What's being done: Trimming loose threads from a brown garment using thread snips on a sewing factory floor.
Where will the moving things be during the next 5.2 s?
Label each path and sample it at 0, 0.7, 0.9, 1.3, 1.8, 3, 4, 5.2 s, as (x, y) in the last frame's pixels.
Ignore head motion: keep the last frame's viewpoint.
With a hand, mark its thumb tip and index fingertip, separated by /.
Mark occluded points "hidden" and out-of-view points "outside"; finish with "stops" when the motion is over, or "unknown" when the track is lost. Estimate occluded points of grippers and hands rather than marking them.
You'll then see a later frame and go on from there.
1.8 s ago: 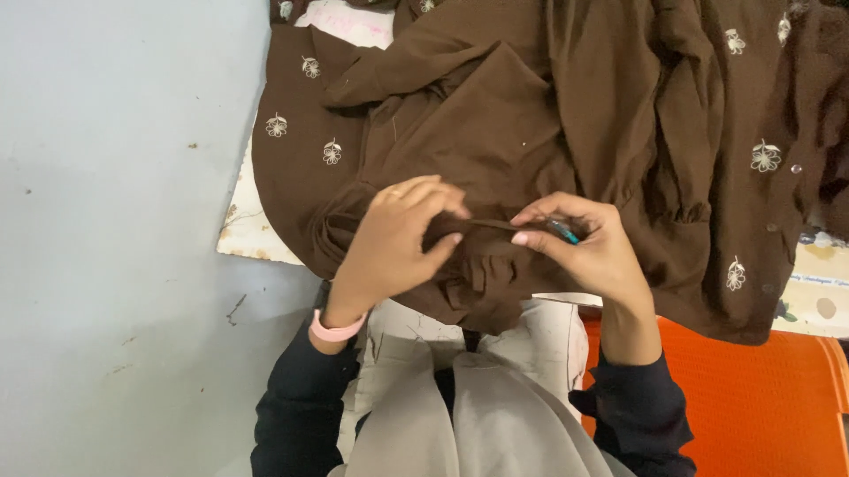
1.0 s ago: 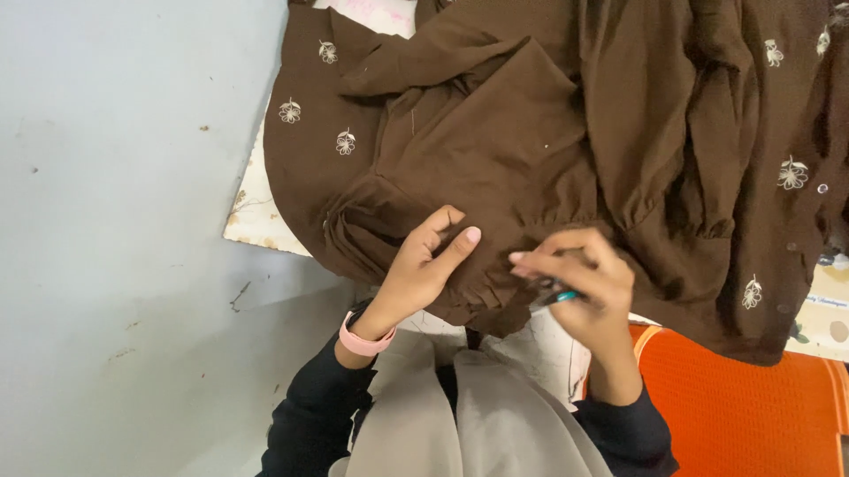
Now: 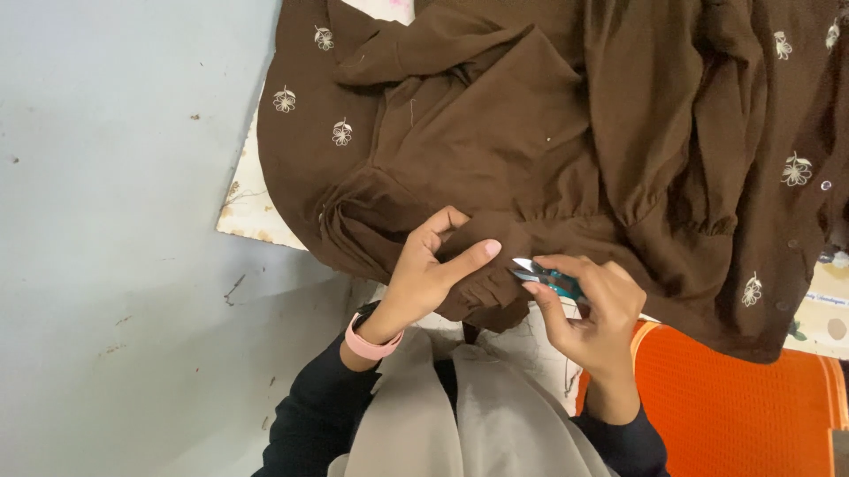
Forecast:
teal thread snips: (547, 277) (549, 277) (550, 278) (559, 277) (550, 286) (559, 280) (598, 275) (596, 326)
left hand: (498, 244)/(486, 240) (500, 249)/(482, 249) (497, 250)/(480, 253) (486, 258)/(467, 256) (499, 268)/(495, 246) (503, 273)/(497, 246) (525, 311)/(519, 264) (535, 298)/(519, 277)
right hand: (526, 276)/(539, 258) (528, 272)/(539, 260) (529, 272)/(538, 262) (539, 273)/(550, 260) (526, 278)/(537, 268) (541, 274)/(549, 266) (567, 260)/(576, 267) (566, 288)/(569, 283)

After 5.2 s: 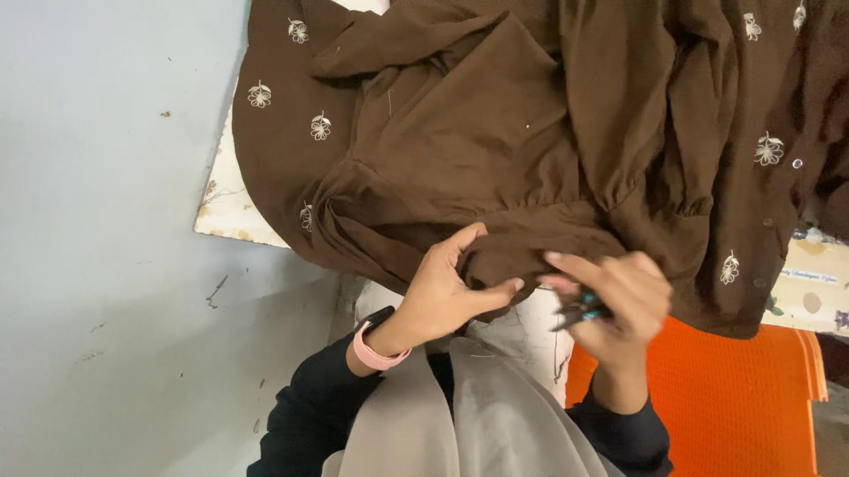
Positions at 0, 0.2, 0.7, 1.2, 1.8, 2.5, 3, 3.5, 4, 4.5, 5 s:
teal thread snips: (581, 309) (601, 300) (620, 293) (657, 293) (538, 325) (582, 285) (593, 278) (564, 304) (623, 292) (626, 329) (572, 282)
left hand: (520, 283)/(504, 263) (518, 281)/(506, 256) (516, 283)/(510, 250) (528, 288)/(513, 243) (525, 290)/(498, 267) (524, 303)/(508, 267) (517, 294)/(514, 242) (526, 282)/(508, 256) (524, 277)/(505, 252) (520, 281)/(504, 258) (527, 293)/(510, 263)
right hand: (551, 272)/(553, 268) (564, 261)/(558, 266) (596, 245)/(585, 256) (642, 253)/(620, 269) (532, 279)/(527, 285) (549, 263)/(551, 271) (557, 252)/(557, 264) (542, 262)/(542, 269) (600, 262)/(588, 262) (591, 290)/(589, 287) (568, 285)/(570, 276)

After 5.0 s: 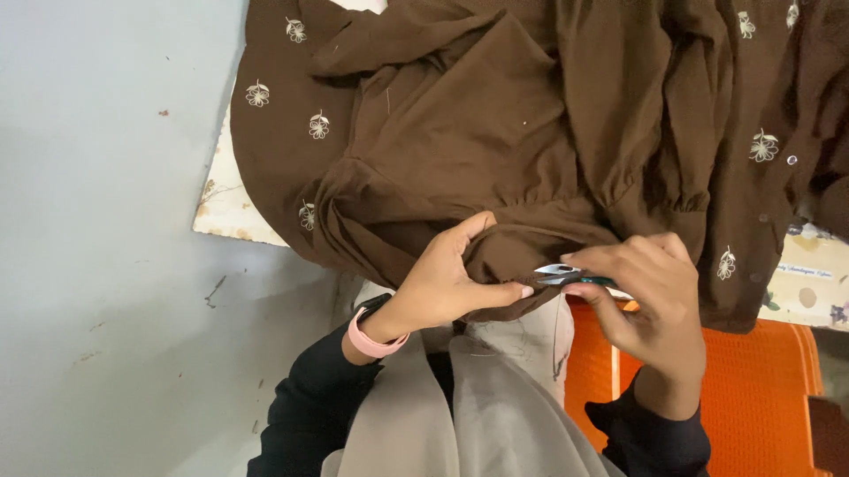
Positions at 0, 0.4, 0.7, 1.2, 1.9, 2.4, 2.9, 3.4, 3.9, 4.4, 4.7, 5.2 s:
teal thread snips: (573, 276) (572, 274) (597, 280) (601, 272) (557, 306) (556, 311) (620, 305) (646, 289) (577, 272) (549, 309) (667, 306) (578, 296)
left hand: (528, 287)/(511, 257) (530, 290)/(516, 256) (528, 284)/(511, 254) (528, 278)/(517, 211) (539, 273)/(516, 226) (540, 275)/(519, 230) (543, 275)/(519, 226) (540, 273)/(513, 232) (544, 282)/(528, 231) (553, 277)/(529, 227) (548, 283)/(526, 230) (555, 283)/(529, 235)
right hand: (569, 278)/(571, 270) (567, 272)/(568, 270) (566, 272)/(565, 275) (565, 253)/(568, 262) (556, 258)/(556, 257) (560, 261)/(556, 266) (566, 267)/(579, 259) (594, 266)/(623, 250) (573, 269)/(568, 270) (570, 278)/(545, 269) (639, 257)/(641, 260) (603, 259)/(588, 251)

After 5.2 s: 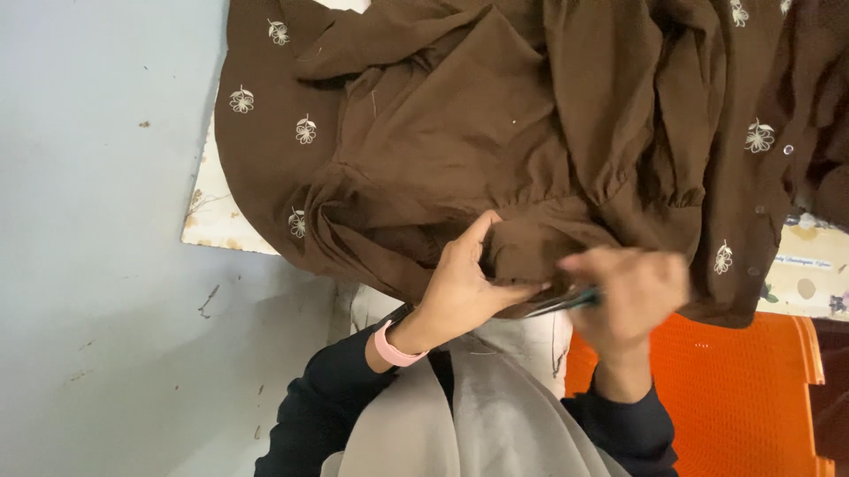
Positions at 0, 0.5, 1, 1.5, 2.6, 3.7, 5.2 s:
teal thread snips: (570, 301) (555, 316) (648, 285) (569, 280) (555, 295) (569, 312) (620, 278)
left hand: (547, 288)/(520, 240) (533, 279)/(515, 239) (541, 285)/(518, 241) (533, 277)/(510, 234) (542, 302)/(524, 242) (532, 279)/(555, 220) (527, 285)/(536, 210)
right hand: (595, 262)/(580, 254) (542, 270)/(542, 272) (626, 248)/(620, 250) (554, 284)/(571, 262) (544, 273)/(537, 268) (546, 267)/(550, 262) (586, 272)/(622, 249)

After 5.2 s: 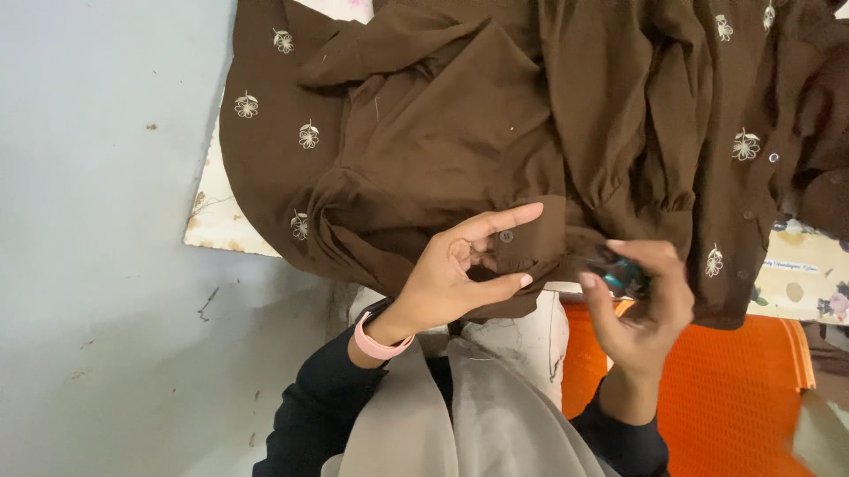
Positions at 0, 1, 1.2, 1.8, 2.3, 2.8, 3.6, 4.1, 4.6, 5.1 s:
teal thread snips: (618, 276) (551, 320) (548, 364) (541, 272) (539, 273) (542, 268) (546, 269) (561, 270) (602, 288) (503, 325)
left hand: (529, 281)/(538, 209) (537, 287)/(558, 218) (515, 266)/(539, 193) (516, 281)/(540, 200) (519, 281)/(534, 205) (507, 267)/(550, 205) (509, 272)/(551, 205) (517, 287)/(565, 220) (525, 280)/(546, 252) (495, 267)/(491, 230)
right hand: (586, 270)/(620, 247) (545, 277)/(541, 277) (529, 320)/(521, 330) (556, 273)/(556, 263) (554, 265)/(547, 266) (573, 269)/(562, 263) (582, 267)/(567, 271) (573, 260)/(569, 259) (559, 275)/(567, 265) (523, 274)/(516, 293)

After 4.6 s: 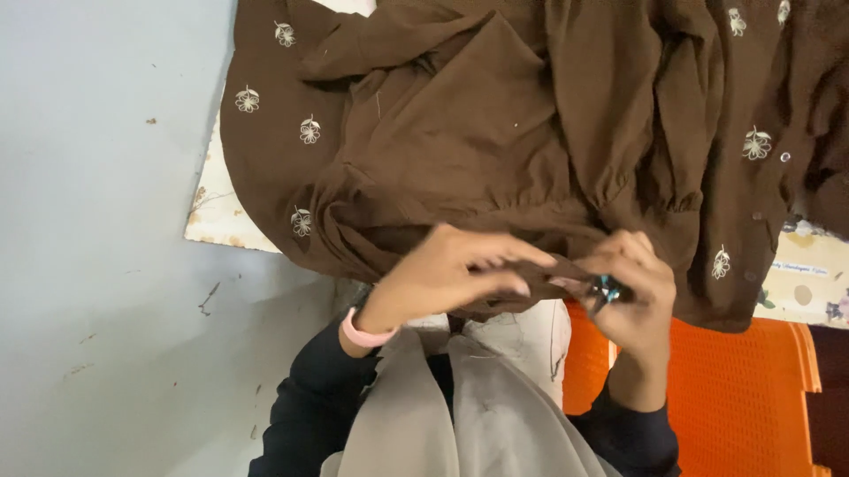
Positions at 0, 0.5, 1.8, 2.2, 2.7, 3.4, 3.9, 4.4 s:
teal thread snips: (604, 290) (503, 326) (556, 339) (554, 265) (542, 261) (535, 260) (532, 296) (565, 281)
left hand: (525, 282)/(547, 254) (495, 268)/(491, 229) (503, 265)/(513, 245) (501, 269)/(512, 252) (501, 269)/(513, 248) (499, 269)/(511, 249) (493, 276)/(508, 253) (455, 246)/(468, 232)
right hand: (560, 276)/(569, 266) (523, 274)/(517, 293) (515, 321)/(515, 301) (544, 265)/(549, 249) (538, 258)/(539, 253) (532, 261)/(534, 255) (514, 265)/(520, 259) (522, 275)/(537, 242)

